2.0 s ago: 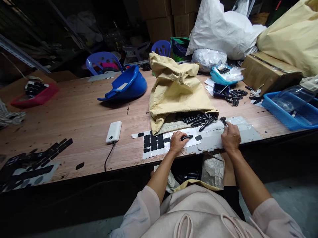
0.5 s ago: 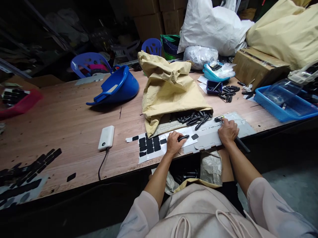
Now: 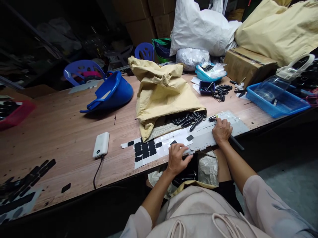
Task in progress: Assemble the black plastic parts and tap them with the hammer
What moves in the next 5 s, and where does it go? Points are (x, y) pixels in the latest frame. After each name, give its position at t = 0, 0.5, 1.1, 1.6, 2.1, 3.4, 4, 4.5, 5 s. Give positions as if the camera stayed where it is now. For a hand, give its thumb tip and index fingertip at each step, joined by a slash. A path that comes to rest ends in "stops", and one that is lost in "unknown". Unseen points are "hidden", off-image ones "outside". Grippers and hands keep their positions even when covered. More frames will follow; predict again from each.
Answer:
small hammer with black handle: (214, 119) (214, 119) (214, 119) (180, 133) (182, 135) (212, 120) (213, 120) (203, 122) (182, 137)
black plastic part: hidden (187, 122) (179, 136) (179, 138) (178, 138) hidden hidden hidden hidden
black plastic part: hidden hidden hidden hidden hidden hidden (171, 131) (178, 139) (177, 139)
left hand: (190, 155)/(189, 150) (187, 122)/(187, 121) (178, 139)/(178, 137) (179, 140)/(179, 137) (180, 140)/(179, 137) (173, 131)/(173, 130) (172, 133)/(171, 131) (179, 141)/(179, 138) (179, 140)/(179, 138)
right hand: (217, 122)/(217, 119) (216, 123)/(216, 120) (218, 123)/(217, 118) (185, 137)/(180, 132) (187, 138)/(182, 134) (216, 123)/(215, 119) (215, 124)/(215, 119) (205, 128)/(202, 122) (187, 140)/(182, 136)

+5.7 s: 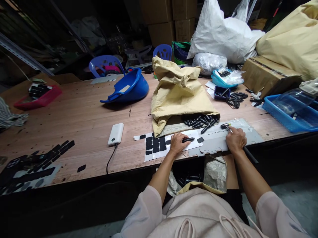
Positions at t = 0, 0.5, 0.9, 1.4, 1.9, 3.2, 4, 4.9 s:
black plastic part: (188, 139) (195, 162) hidden hidden hidden hidden hidden hidden
black plastic part: hidden hidden hidden (191, 128) (188, 139) (189, 139) hidden hidden
left hand: (189, 142)/(189, 139) (193, 164)/(194, 160) (196, 130)/(196, 128) (192, 131)/(192, 129) (189, 141)/(189, 137) (190, 141)/(190, 138) (203, 141)/(201, 137) (190, 140)/(190, 137)

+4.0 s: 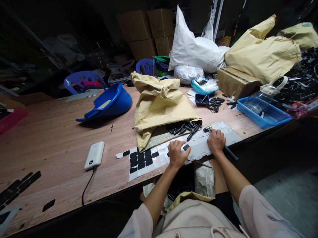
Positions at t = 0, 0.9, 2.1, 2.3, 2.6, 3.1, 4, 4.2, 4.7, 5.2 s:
small hammer with black handle: (208, 130) (209, 128) (206, 129) (209, 129) (209, 131) (208, 130) (208, 129) (195, 136) (180, 146) (199, 132)
black plastic part: hidden (177, 146) (177, 146) (177, 146) (185, 167) hidden hidden hidden hidden hidden
black plastic part: hidden hidden hidden hidden hidden (178, 131) (176, 148) stops
left hand: (189, 147)/(187, 144) (177, 148)/(177, 145) (178, 148)/(177, 146) (177, 148)/(177, 145) (184, 170)/(184, 165) (178, 131)/(178, 131) (177, 150)/(177, 146) stops
right hand: (212, 133)/(211, 130) (211, 133)/(209, 128) (210, 133)/(208, 130) (212, 133)/(211, 130) (211, 134)/(211, 130) (211, 134)/(210, 131) (211, 134)/(210, 130) (198, 141)/(194, 136) (185, 149)/(180, 145) (203, 137)/(201, 132)

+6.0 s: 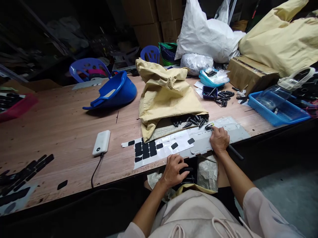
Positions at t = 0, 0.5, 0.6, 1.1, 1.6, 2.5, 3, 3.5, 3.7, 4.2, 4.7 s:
small hammer with black handle: (210, 127) (209, 127) (210, 128) (210, 127) (209, 127) (186, 139) (213, 127) stops
black plastic part: hidden (186, 124) (187, 125) (179, 139) (180, 140) (180, 140) (180, 140) (180, 141) (181, 145) hidden hidden
left hand: (188, 171)/(189, 167) (187, 125)/(186, 125) (189, 126)/(188, 125) (180, 141)/(180, 139) (181, 142)/(181, 139) (182, 142)/(182, 139) (182, 142)/(182, 139) (181, 143)/(182, 140) (183, 147)/(183, 145) (191, 176)/(193, 172) (203, 126)/(202, 124)
right hand: (213, 131)/(213, 127) (213, 131)/(212, 128) (213, 132)/(212, 128) (213, 132)/(212, 128) (212, 132)/(210, 127) (190, 142)/(187, 138) (217, 131)/(215, 128) stops

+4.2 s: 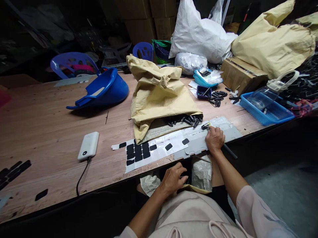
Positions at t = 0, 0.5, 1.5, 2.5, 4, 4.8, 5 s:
small hammer with black handle: (206, 127) (206, 127) (201, 127) (182, 137) (206, 127) stops
black plastic part: hidden (194, 120) (177, 140) (176, 141) (185, 171) hidden hidden
left hand: (186, 176)/(188, 172) (198, 125)/(197, 124) (177, 142)/(177, 139) (177, 142)/(178, 140) (186, 174)/(187, 168) (168, 125)/(165, 126) (171, 134)/(170, 133)
right hand: (209, 131)/(209, 127) (209, 131)/(209, 128) (204, 132)/(202, 127) (186, 141)/(182, 137) (209, 131)/(209, 128) stops

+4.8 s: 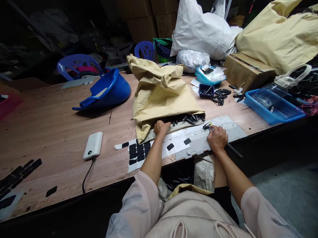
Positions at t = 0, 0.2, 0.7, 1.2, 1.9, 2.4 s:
small hammer with black handle: (208, 126) (207, 126) (207, 126) (182, 138) (186, 137) (203, 130)
black plastic part: hidden (172, 132) (176, 142) stops
left hand: (169, 124)/(167, 126) (172, 134)/(171, 133) (177, 144)/(177, 141) stops
right hand: (211, 130)/(211, 127) (211, 130)/(211, 127) (212, 130)/(211, 127) (186, 142)/(181, 138) (190, 141)/(185, 136) (208, 132)/(206, 129)

